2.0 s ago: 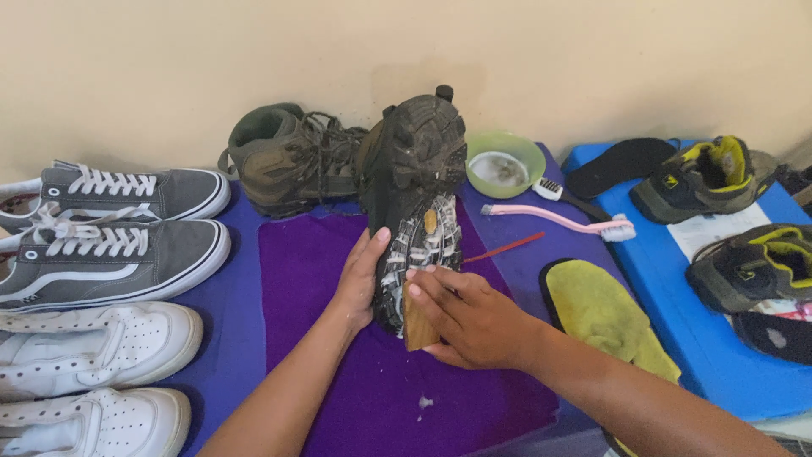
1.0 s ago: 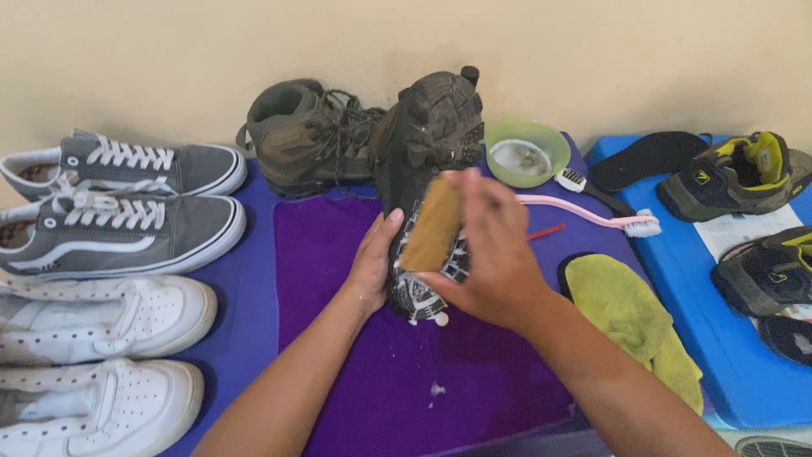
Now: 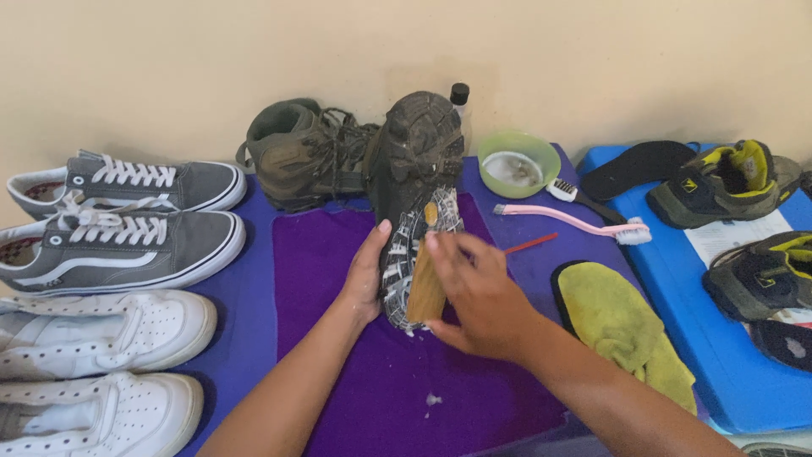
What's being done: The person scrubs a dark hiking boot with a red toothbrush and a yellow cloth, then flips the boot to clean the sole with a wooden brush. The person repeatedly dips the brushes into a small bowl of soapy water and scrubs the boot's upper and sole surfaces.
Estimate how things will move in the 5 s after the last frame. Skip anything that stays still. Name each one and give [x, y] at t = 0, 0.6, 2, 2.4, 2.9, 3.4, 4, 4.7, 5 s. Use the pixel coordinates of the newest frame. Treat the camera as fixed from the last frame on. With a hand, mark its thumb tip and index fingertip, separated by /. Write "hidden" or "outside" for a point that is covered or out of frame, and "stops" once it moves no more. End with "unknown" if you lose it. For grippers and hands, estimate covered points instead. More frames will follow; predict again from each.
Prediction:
wooden scrub brush: [428, 282] [437, 237] [455, 230] [434, 315] [408, 245] [425, 330] [427, 298] [408, 261] [421, 320]
right hand: [432, 320]/[429, 238] [433, 281]/[457, 183] [443, 276]/[493, 177] [432, 358]/[435, 284] [402, 297]/[420, 197] [427, 377]/[424, 290] [428, 342]/[434, 261] [404, 308]/[423, 210] [423, 362]/[416, 290]

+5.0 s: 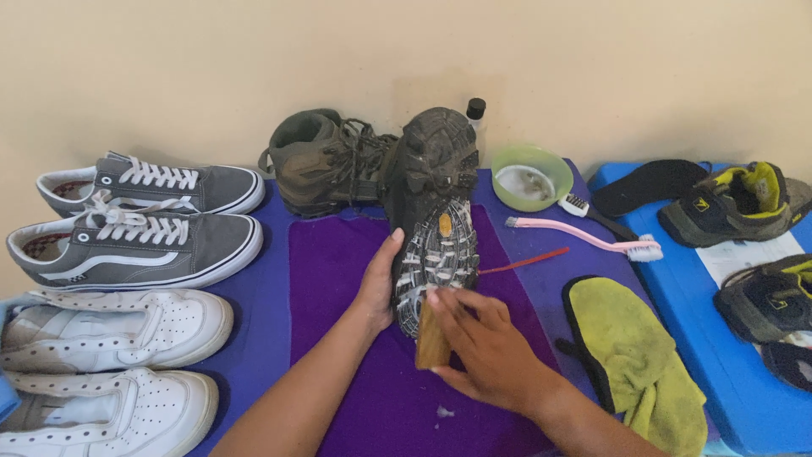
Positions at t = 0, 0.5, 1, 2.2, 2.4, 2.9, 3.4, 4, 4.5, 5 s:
dark hiking boot with soapy sole: [431, 218] [427, 219] [430, 220] [430, 217] [435, 219] [430, 205] [423, 197] [436, 197] [441, 204] [447, 216]
wooden scrub brush: [434, 330] [455, 252] [460, 329] [481, 249] [460, 303] [507, 295] [512, 295] [481, 300] [475, 276] [465, 319]
left hand: [401, 233]/[427, 235] [410, 231]/[425, 229] [401, 232]/[420, 232] [408, 231]/[424, 228] [403, 232]/[425, 230] [400, 226]/[433, 228] [398, 220]/[437, 203] [429, 216]/[453, 212] [430, 220]/[439, 214] [430, 230]/[435, 228]
right hand: [434, 372]/[432, 301] [445, 300]/[487, 195] [460, 378]/[472, 290] [456, 288]/[529, 213] [441, 341]/[493, 269] [471, 329]/[561, 264] [469, 322]/[550, 259] [436, 327]/[497, 271] [446, 311]/[482, 243] [467, 332]/[432, 306]

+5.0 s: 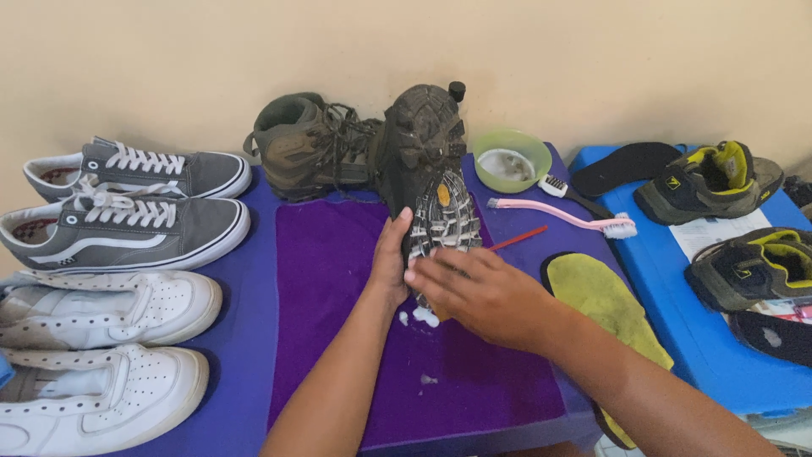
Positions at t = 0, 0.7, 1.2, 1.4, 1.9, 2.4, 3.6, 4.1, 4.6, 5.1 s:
wooden scrub brush: [441, 289] [441, 290] [440, 301] [435, 256] [447, 269] [454, 283] [441, 231] [464, 198] [450, 270] [437, 252]
right hand: [445, 302]/[410, 276] [443, 302]/[418, 278] [439, 317]/[409, 296] [435, 288]/[430, 219] [452, 295]/[435, 242] [465, 320]/[444, 241] [442, 277]/[444, 183] [454, 240]/[493, 142] [457, 304]/[445, 232] [440, 295]/[435, 209]

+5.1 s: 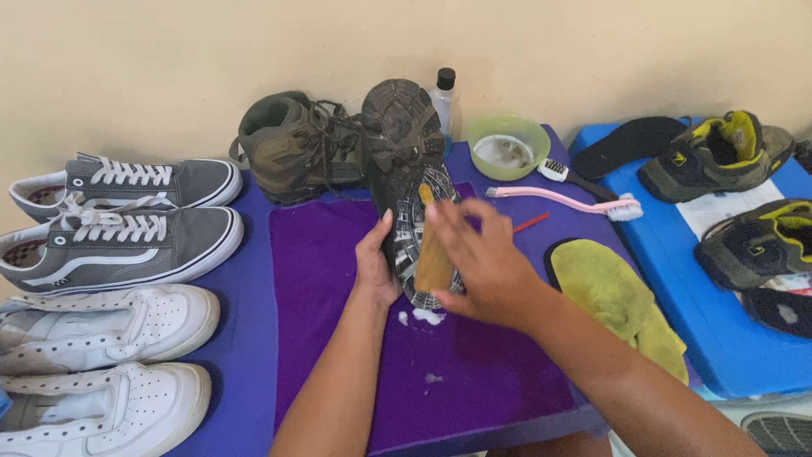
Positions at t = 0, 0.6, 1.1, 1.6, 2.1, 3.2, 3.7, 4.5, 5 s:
dark hiking boot with soapy sole: [407, 192] [404, 192] [415, 198] [405, 193] [412, 197] [407, 175] [398, 194] [402, 198] [407, 196]
wooden scrub brush: [436, 249] [425, 210] [444, 292] [426, 221] [465, 308] [521, 326] stops
red toothbrush: [520, 227] [520, 227] [520, 227] [520, 227] [520, 227] [494, 240] [546, 158] [531, 153] [560, 128]
left hand: [394, 208]/[406, 197] [394, 205]/[417, 203] [393, 208]/[414, 202] [393, 203]/[416, 198] [387, 212]/[417, 204] [384, 189]/[405, 185] [374, 212]/[396, 209] [376, 209]/[403, 216] [381, 211]/[400, 206]
right hand: [441, 294]/[430, 207] [429, 258]/[425, 151] [451, 327]/[425, 257] [432, 270]/[417, 165] [460, 365]/[463, 259] [512, 239]/[508, 234] [558, 185]/[555, 163] [546, 172]/[535, 155] [581, 156]/[569, 146]

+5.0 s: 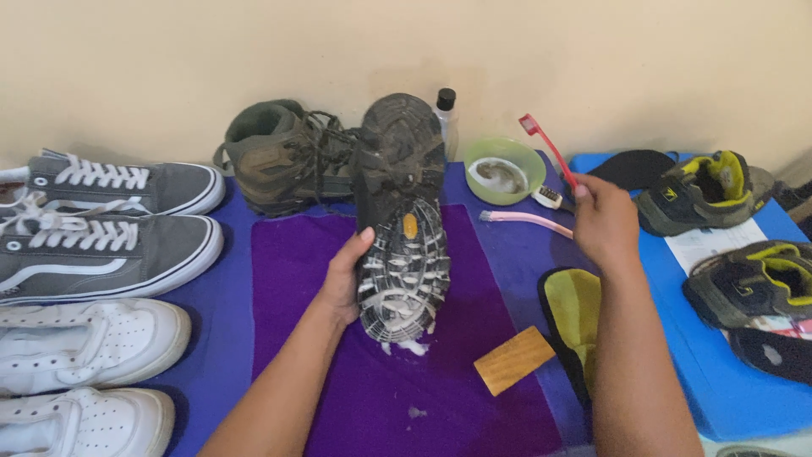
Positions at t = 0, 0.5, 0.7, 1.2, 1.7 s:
red toothbrush: [558, 159] [552, 158] [506, 211] [452, 192] [446, 197]
right hand: [578, 188]/[567, 178] [586, 186]/[571, 179] [527, 194]/[545, 221] [466, 196]/[494, 164] [457, 199]/[484, 174]

